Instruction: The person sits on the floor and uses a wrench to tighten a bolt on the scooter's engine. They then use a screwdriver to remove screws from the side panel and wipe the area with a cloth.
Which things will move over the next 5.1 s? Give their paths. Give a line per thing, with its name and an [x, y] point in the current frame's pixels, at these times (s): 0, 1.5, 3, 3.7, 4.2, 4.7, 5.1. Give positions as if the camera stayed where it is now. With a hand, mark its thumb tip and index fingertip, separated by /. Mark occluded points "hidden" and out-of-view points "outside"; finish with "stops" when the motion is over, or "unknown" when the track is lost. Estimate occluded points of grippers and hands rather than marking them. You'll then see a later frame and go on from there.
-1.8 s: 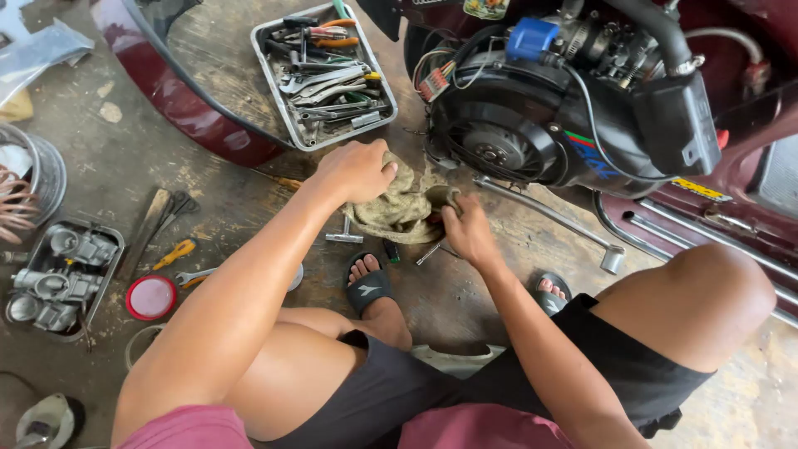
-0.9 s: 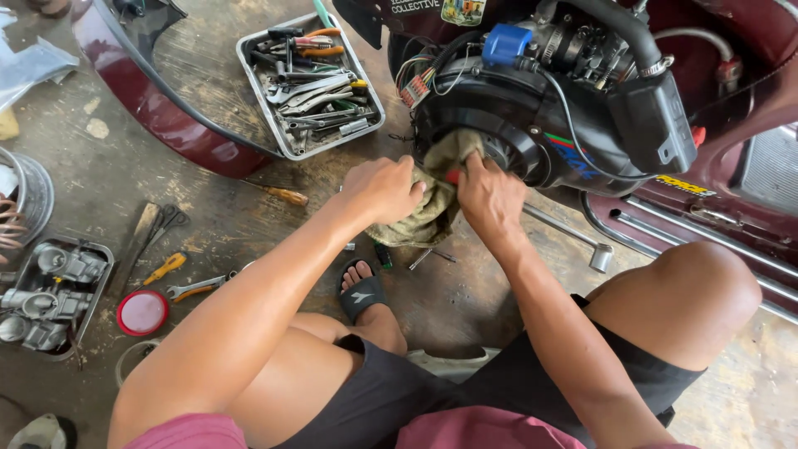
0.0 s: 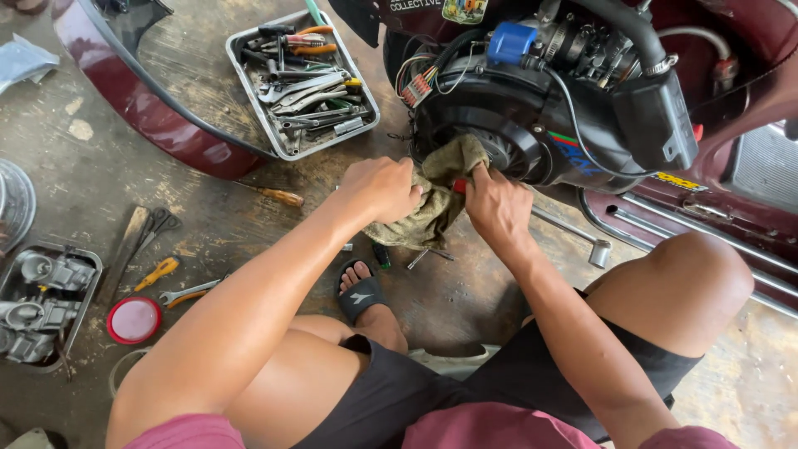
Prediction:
dirty olive cloth rag: [426, 200] [418, 219] [475, 239] [470, 257] [475, 240] [474, 247] [466, 257]
left hand: [415, 187]/[398, 178] [431, 170]/[426, 220] [468, 216]/[455, 216] [476, 237]/[454, 242] [466, 218]/[450, 206] [481, 204]/[470, 207] [457, 225]/[444, 208]
right hand: [469, 185]/[478, 176] [398, 236]/[395, 210] [497, 247]/[499, 239] [485, 233]/[484, 233] [513, 228]/[512, 213] [493, 227]/[505, 222] [486, 238]/[488, 237]

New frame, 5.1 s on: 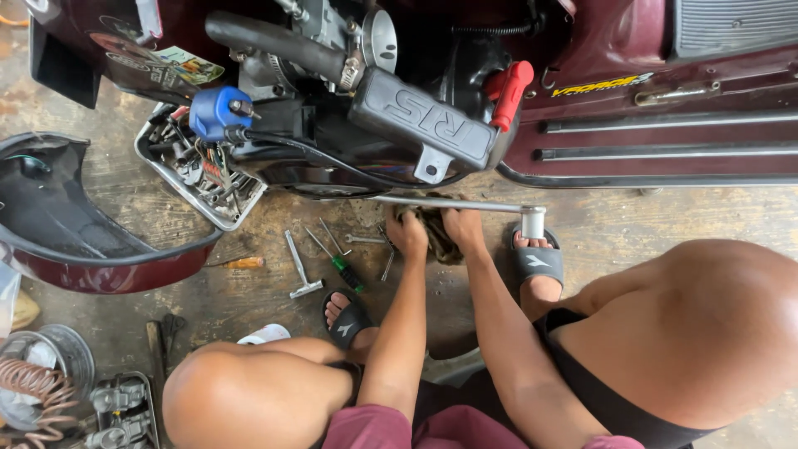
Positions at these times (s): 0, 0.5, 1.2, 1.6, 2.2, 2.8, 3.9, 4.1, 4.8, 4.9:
dirty olive cloth rag: [438, 231] [432, 224] [435, 225] [432, 222] [430, 223] [427, 225] [413, 229] [409, 231] [414, 248] [413, 247]
left hand: [408, 209]/[392, 196] [404, 186]/[398, 182] [419, 179]/[415, 179] [415, 181]/[409, 181] [418, 185]/[407, 178] [415, 183]/[411, 188] [420, 214]/[394, 215] [395, 216]/[385, 223] stops
right hand: [447, 202]/[455, 196] [439, 178]/[436, 189] [439, 187]/[434, 185] [438, 195]/[438, 173] [436, 193]/[437, 173] [435, 198]/[434, 178] [422, 210]/[424, 215] [413, 215]/[407, 214] [424, 213]/[419, 221] [419, 220]/[414, 230]

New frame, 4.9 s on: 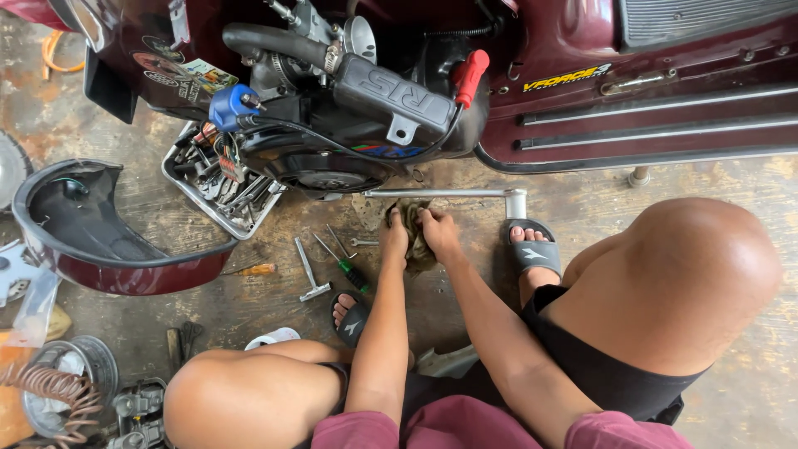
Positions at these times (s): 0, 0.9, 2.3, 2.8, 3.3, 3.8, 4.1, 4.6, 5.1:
dirty olive cloth rag: [415, 234] [419, 241] [425, 248] [428, 246] [420, 240] [386, 241] [373, 231] [379, 251] [303, 254]
left hand: [395, 204]/[387, 217] [397, 199]/[385, 210] [408, 197]/[389, 212] [412, 198]/[397, 212] [402, 195]/[395, 209] [351, 213]/[371, 219] [372, 206]/[362, 220] [354, 214]/[359, 232] [252, 225]/[272, 234]
right hand: [418, 209]/[416, 220] [450, 175]/[431, 163] [450, 169]/[444, 166] [452, 169]/[436, 166] [466, 177]/[449, 180] [405, 225]/[405, 224] [389, 243]/[376, 226] [388, 244]/[376, 241] [414, 199]/[403, 207]

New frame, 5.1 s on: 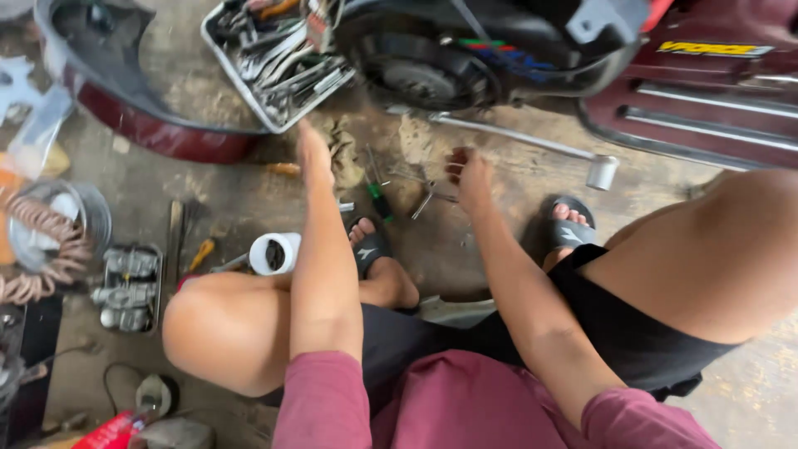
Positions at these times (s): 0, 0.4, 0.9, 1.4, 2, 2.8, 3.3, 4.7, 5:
dirty olive cloth rag: [342, 160] [306, 166] [306, 170] [305, 187] stops
Y-shaped socket wrench: [430, 193] [430, 193] [429, 197] [433, 186] [437, 209] stops
left hand: [298, 112]/[310, 132] [303, 149]/[281, 149] [319, 179]/[292, 162] [347, 157]/[347, 166] [381, 160]/[377, 166] [396, 164]/[391, 169] [413, 163]/[408, 164] [348, 187]/[351, 188] [362, 195]/[361, 200]
right hand: [469, 148]/[453, 152] [445, 153]/[434, 156] [425, 168]/[420, 171] [404, 195]/[401, 191] [406, 183]/[402, 179] [406, 193]/[404, 189] [418, 186]/[419, 183] [361, 177]/[378, 176] [371, 191]/[377, 173]

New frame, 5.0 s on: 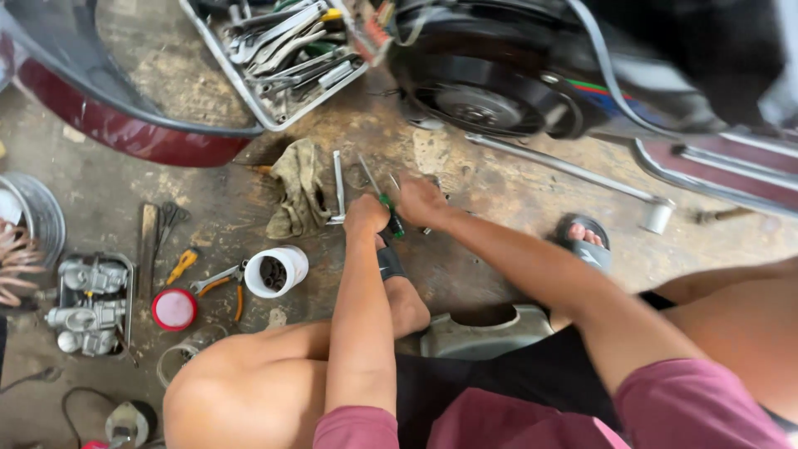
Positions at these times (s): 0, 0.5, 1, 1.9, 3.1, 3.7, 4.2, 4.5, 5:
small metal hex key: hidden [673, 358] outside outside outside outside outside outside outside
left hand: [382, 205]/[378, 208] [595, 249]/[588, 240] outside/[786, 338] outside outside outside stops
right hand: [395, 204]/[402, 183] [654, 322]/[667, 319] outside outside outside outside outside outside outside

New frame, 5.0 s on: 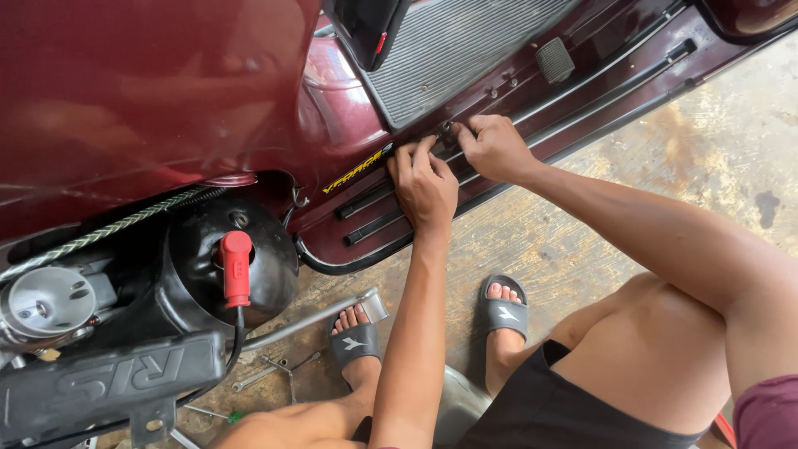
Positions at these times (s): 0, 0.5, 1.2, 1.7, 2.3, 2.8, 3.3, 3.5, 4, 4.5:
small metal hex key: [450, 127] [452, 126] [451, 124] [458, 128] [433, 133] [431, 137] [433, 135] [432, 136] stops
left hand: [430, 158]/[436, 138] [431, 158]/[437, 138] [415, 156]/[417, 137] [408, 180]/[406, 158] [411, 177]/[402, 147] [411, 176]/[402, 147] [413, 177]/[405, 147] [411, 178]/[403, 148] [409, 181]/[402, 151] [408, 185]/[401, 153]
right hand: [456, 130]/[470, 151] [458, 128]/[471, 149] [456, 127]/[469, 146] [476, 142]/[467, 132] [445, 135]/[447, 132] [443, 138]/[448, 135] [446, 141]/[452, 137] [438, 143]/[453, 133] [437, 144]/[455, 140] [433, 145]/[453, 145]

